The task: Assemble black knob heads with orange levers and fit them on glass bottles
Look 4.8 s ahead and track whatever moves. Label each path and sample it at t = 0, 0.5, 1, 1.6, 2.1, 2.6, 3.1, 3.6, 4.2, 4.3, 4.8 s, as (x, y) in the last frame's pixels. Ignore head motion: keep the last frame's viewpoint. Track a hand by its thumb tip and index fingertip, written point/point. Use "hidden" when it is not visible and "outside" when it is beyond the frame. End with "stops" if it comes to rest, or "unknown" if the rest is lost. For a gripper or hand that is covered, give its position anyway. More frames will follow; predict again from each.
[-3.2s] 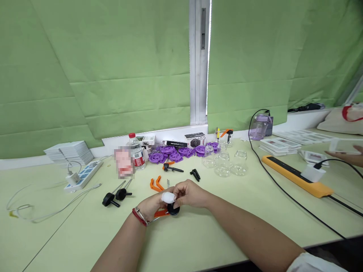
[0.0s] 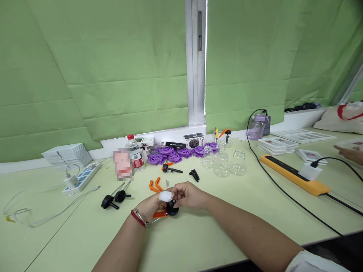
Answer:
left hand: (174, 198)/(174, 200) (174, 198)/(173, 200) (173, 197)/(174, 199) (173, 196)/(173, 200) (173, 195)/(175, 199) (173, 196)/(174, 199) (173, 191)/(179, 199) (173, 193)/(176, 199) (172, 193)/(174, 200) (173, 195)/(172, 200) (172, 190)/(178, 198)

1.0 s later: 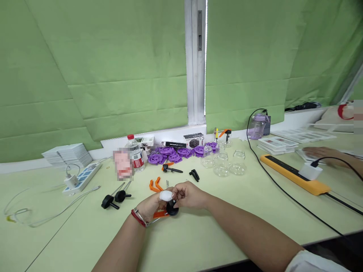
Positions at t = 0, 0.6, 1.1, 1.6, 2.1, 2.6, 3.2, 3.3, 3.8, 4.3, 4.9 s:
black knob head with orange lever assembly: (171, 209) (171, 209) (171, 208) (171, 208) (171, 208) (171, 208) (171, 208) (171, 208) (171, 207) (172, 190) (172, 160)
left hand: (173, 197)/(174, 199) (173, 196)/(173, 200) (173, 195)/(175, 199) (173, 196)/(174, 199) (173, 191)/(179, 199) (173, 193)/(176, 199) (172, 193)/(174, 200) (173, 195)/(173, 200) (172, 190)/(178, 197) (158, 176)/(177, 178) (176, 191)/(162, 167)
right hand: (174, 209)/(174, 201) (173, 210)/(175, 201) (173, 208)/(174, 200) (174, 209)/(173, 202) (174, 207)/(173, 200) (174, 210)/(174, 202) (174, 205)/(173, 202) (174, 206)/(173, 202) (173, 205)/(172, 200) (176, 182)/(176, 189) (176, 173)/(180, 178)

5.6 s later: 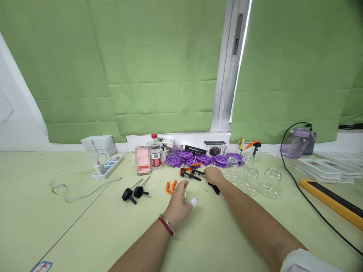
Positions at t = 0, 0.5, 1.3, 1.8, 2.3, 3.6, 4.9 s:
black knob head with metal rod: (139, 191) hidden hidden (155, 185) (171, 186) (183, 189) (175, 185)
orange lever: (174, 184) (174, 184) (175, 185) (202, 181) (210, 182) (198, 192) (183, 180)
left hand: (195, 201)/(191, 184) (151, 181)/(149, 177) (149, 185)/(147, 181) (152, 194)/(153, 191) (171, 185)/(174, 182) (192, 192)/(186, 185) (171, 176)/(174, 179)
right hand: (204, 176)/(206, 177) (201, 171)/(202, 173) (175, 196)/(177, 198) (205, 186)/(209, 193) (212, 184)/(209, 187) (202, 195)/(202, 200) (193, 205)/(183, 194)

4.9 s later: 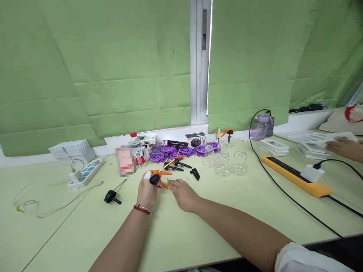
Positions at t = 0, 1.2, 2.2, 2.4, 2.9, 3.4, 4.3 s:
black knob head with metal rod: (155, 179) (164, 183) (183, 194) (183, 195) (177, 197) (177, 191) (168, 183)
orange lever: (163, 173) (171, 177) (183, 188) (181, 190) (178, 187) (174, 184) (170, 174)
left hand: (152, 171)/(155, 174) (162, 173)/(166, 176) (180, 181)/(186, 189) (181, 182)/(186, 188) (178, 184)/(182, 186) (181, 189)/(181, 188) (174, 180)/(172, 180)
right hand: (176, 195)/(166, 186) (172, 220)/(173, 224) (182, 176)/(180, 175) (180, 183)/(177, 184) (175, 198)/(170, 192) (179, 188)/(175, 180) (194, 175)/(196, 175)

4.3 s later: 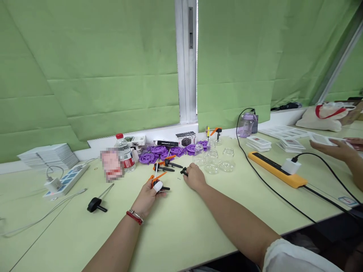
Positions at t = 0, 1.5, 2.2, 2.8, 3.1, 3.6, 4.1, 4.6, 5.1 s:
black knob head with metal rod: (157, 186) (154, 184) (154, 184) (154, 184) (153, 183) (154, 185) (156, 180) (158, 174) (160, 175)
black plastic nozzle tube: (184, 172) (170, 185) (169, 188) (168, 188) (168, 188) (168, 188) (167, 189) (170, 193) (169, 197)
left hand: (163, 182)/(162, 183) (163, 189)/(159, 182) (163, 188)/(160, 181) (164, 189)/(159, 182) (163, 188)/(158, 182) (164, 190)/(159, 182) (163, 186)/(154, 177) (173, 199)/(156, 165) (174, 200)/(165, 168)
right hand: (185, 175)/(187, 175) (175, 187)/(172, 187) (174, 191)/(174, 191) (174, 191)/(174, 191) (174, 191)/(174, 193) (171, 190)/(173, 189) (165, 193)/(165, 190) (167, 189)/(168, 188) (166, 191)/(169, 191)

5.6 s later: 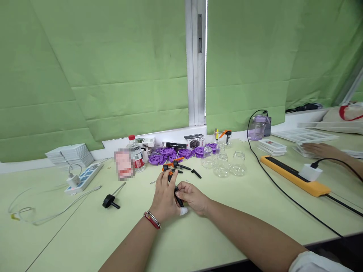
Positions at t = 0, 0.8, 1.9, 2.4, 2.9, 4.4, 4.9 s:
black knob head with metal rod: (171, 177) (174, 181) (174, 204) stops
orange lever: (170, 173) hidden (163, 213) stops
left hand: (182, 204)/(177, 171) (182, 205)/(177, 170) (174, 190)/(179, 188) (174, 189)/(181, 186) (175, 189)/(180, 191) (179, 190)/(181, 192) (179, 190)/(180, 193)
right hand: (177, 193)/(178, 192) (177, 194)/(177, 192) (190, 181)/(188, 183) (187, 184)/(186, 184) (176, 191)/(176, 190) (175, 197)/(176, 195) (176, 199)/(177, 193)

